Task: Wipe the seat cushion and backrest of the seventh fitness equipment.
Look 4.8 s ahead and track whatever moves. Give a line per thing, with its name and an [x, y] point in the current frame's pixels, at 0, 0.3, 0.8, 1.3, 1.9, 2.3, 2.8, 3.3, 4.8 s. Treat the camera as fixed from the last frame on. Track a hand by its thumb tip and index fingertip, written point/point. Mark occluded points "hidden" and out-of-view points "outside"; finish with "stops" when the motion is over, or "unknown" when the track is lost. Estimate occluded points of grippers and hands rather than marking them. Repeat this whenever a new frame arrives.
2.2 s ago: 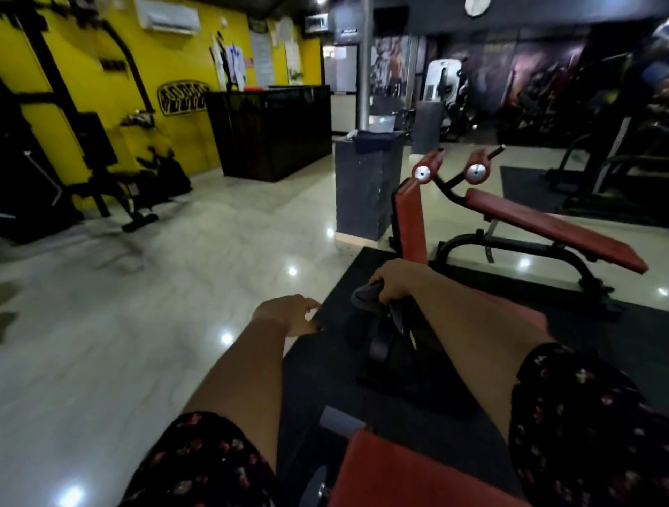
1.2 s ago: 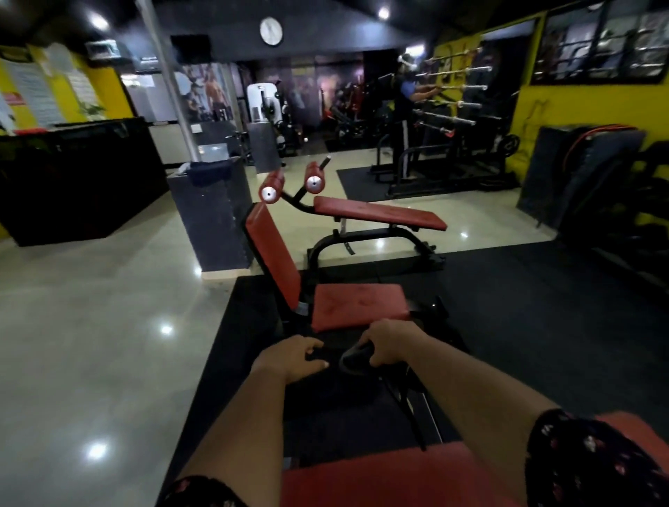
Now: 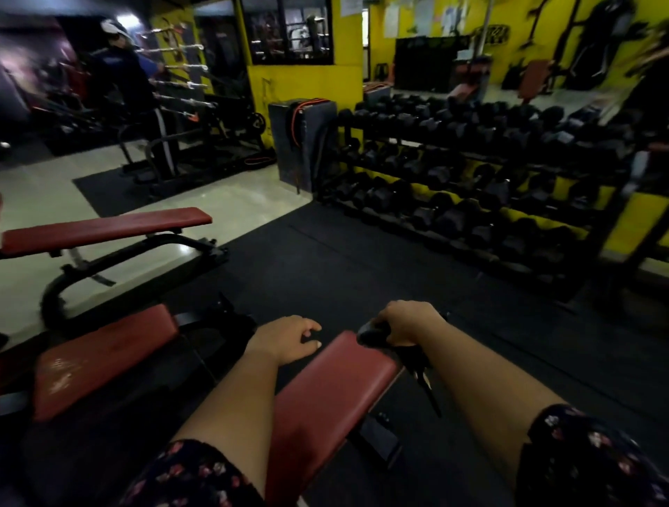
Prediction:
dark gray cleaning cloth: [376, 335] [418, 329] [442, 296] [493, 290] [559, 239] [523, 223] [456, 175] [378, 162] [239, 213]
left hand: [323, 342]/[324, 325] [357, 330]/[359, 315] [393, 283]/[399, 271] [440, 272]/[448, 265] [507, 225]/[508, 216] [493, 210]/[491, 202] [430, 173]/[427, 167] [363, 176]/[356, 170] [239, 226]/[222, 229]
right hand: [388, 337]/[377, 324] [427, 335]/[416, 319] [451, 301]/[450, 292] [500, 294]/[501, 286] [568, 241]/[562, 238] [533, 222]/[525, 220] [460, 173]/[454, 172] [384, 161]/[379, 160] [240, 209]/[233, 214]

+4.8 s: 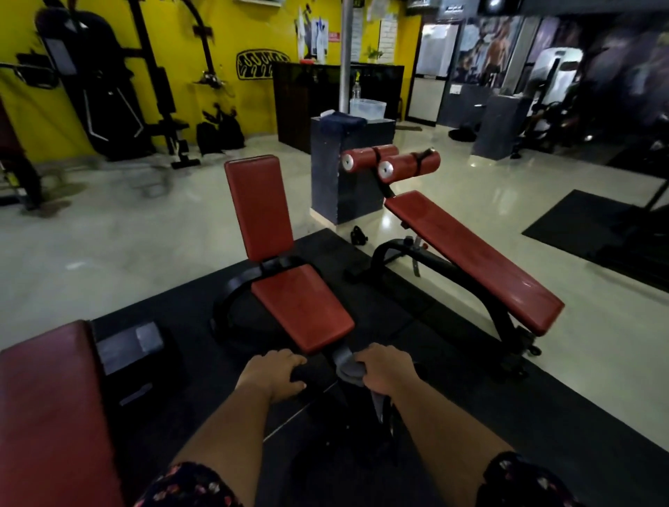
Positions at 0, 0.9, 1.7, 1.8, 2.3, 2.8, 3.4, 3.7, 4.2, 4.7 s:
dark gray cleaning cloth: [355, 371] [299, 297] [217, 269] [218, 266] [249, 233] [280, 218] [306, 238] [303, 270] [322, 312] [326, 323]
left hand: [304, 378]/[305, 350] [268, 309]/[260, 294] [195, 278]/[195, 264] [197, 273]/[197, 259] [216, 244]/[219, 234] [250, 219]/[256, 212] [281, 226]/[293, 223] [289, 255]/[304, 254] [310, 281]/[316, 285] [318, 295]/[328, 292]
right hand: [360, 370]/[354, 359] [309, 292]/[305, 287] [225, 265]/[226, 264] [226, 261]/[227, 260] [254, 231]/[254, 232] [285, 215]/[286, 217] [306, 238]/[313, 238] [299, 272]/[311, 270] [311, 312]/[328, 310] [311, 321]/[329, 321]

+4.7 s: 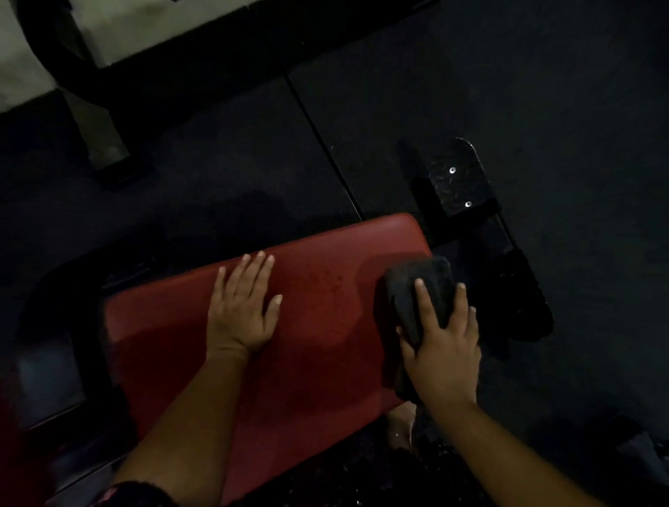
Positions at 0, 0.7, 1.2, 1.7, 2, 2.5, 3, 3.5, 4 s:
dark gray cleaning cloth: [418, 298] [432, 318] [404, 304] [364, 232] [419, 375] [338, 262] [334, 286] [345, 379] [282, 249]
left hand: [274, 294]/[265, 257] [269, 290]/[262, 257] [267, 290]/[267, 260] [268, 290]/[267, 260] [267, 291]/[267, 260] [268, 290]/[267, 260] [269, 291]/[269, 261] [271, 294]/[268, 262] [229, 330]/[219, 299]
right hand: [395, 337]/[413, 286] [432, 381]/[424, 321] [392, 319]/[393, 281] [374, 271]/[355, 233] [415, 444]/[398, 367] [338, 263]/[327, 227] [338, 330]/[316, 283] [361, 392]/[329, 349] [292, 276]/[265, 238]

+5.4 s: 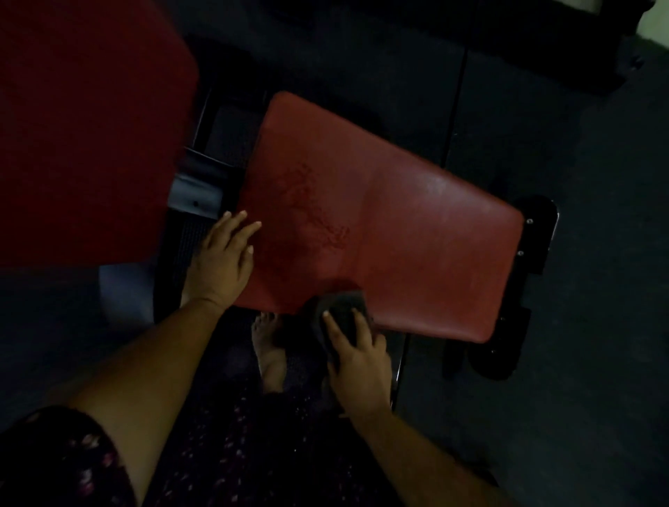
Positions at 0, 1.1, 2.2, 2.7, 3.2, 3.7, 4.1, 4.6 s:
dark gray cleaning cloth: [341, 319] [295, 283] [283, 207] [286, 184] [231, 188] [254, 87] [384, 150] [373, 116]
left hand: [249, 245]/[252, 223] [253, 276]/[229, 230] [240, 304]/[205, 250] unknown
right hand: [329, 371]/[328, 313] [319, 304]/[287, 262] [298, 218]/[250, 200] [299, 230]/[257, 193] [246, 203]/[204, 188] [279, 134]/[236, 107] [382, 139]/[386, 120] [380, 143]/[367, 106]

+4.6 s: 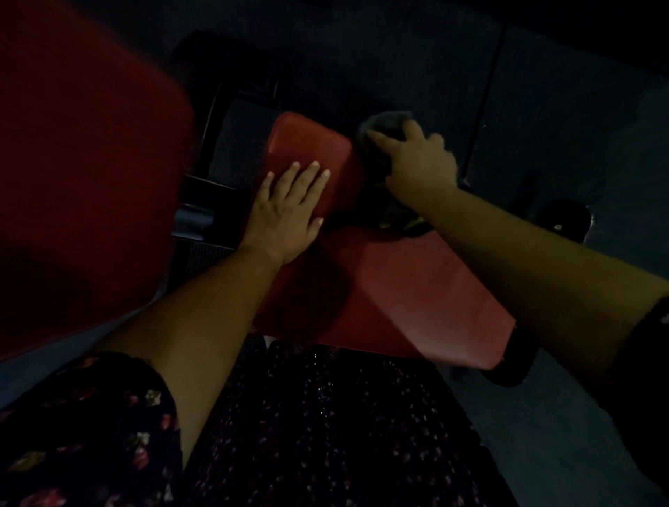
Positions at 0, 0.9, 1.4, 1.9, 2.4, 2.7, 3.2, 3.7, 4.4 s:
dark gray cleaning cloth: [383, 141] [541, 234] [551, 256] [535, 306] [471, 382] [446, 390] [377, 385] [307, 355] [326, 347]
left hand: [320, 217]/[321, 167] [377, 257]/[404, 214] [405, 293]/[446, 256] [395, 326]/[431, 297] [359, 309]/[379, 275] [316, 324]/[336, 287] [283, 318]/[306, 280] [259, 304]/[273, 265] [231, 300]/[229, 263]
right hand: [389, 171]/[377, 128] [533, 245]/[539, 218] [547, 274]/[562, 239] [526, 309]/[546, 285] [469, 379]/[502, 376] [448, 383]/[459, 367] [390, 378]/[393, 357] [338, 379]/[302, 366] [339, 374]/[328, 360]

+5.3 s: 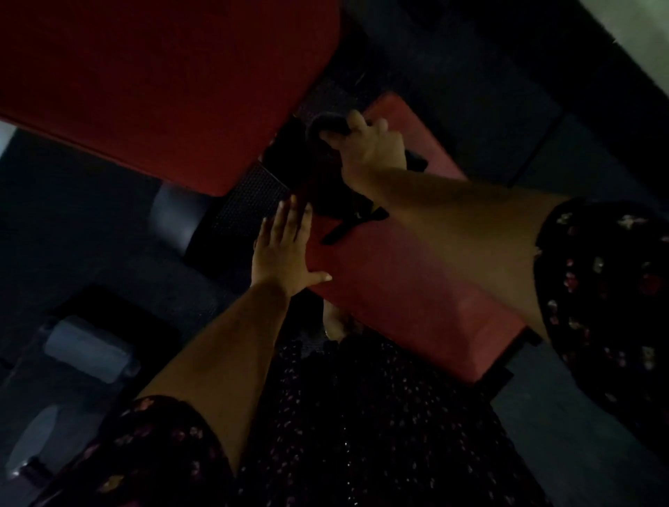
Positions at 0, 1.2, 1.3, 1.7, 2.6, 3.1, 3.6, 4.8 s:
dark gray cleaning cloth: [329, 146] [359, 134] [379, 38] hidden hidden hidden hidden hidden
left hand: [333, 274]/[304, 199] [296, 226]/[310, 155] [277, 182]/[298, 26] unknown
right hand: [355, 156]/[326, 126] [367, 155]/[348, 78] [378, 94]/outside unknown

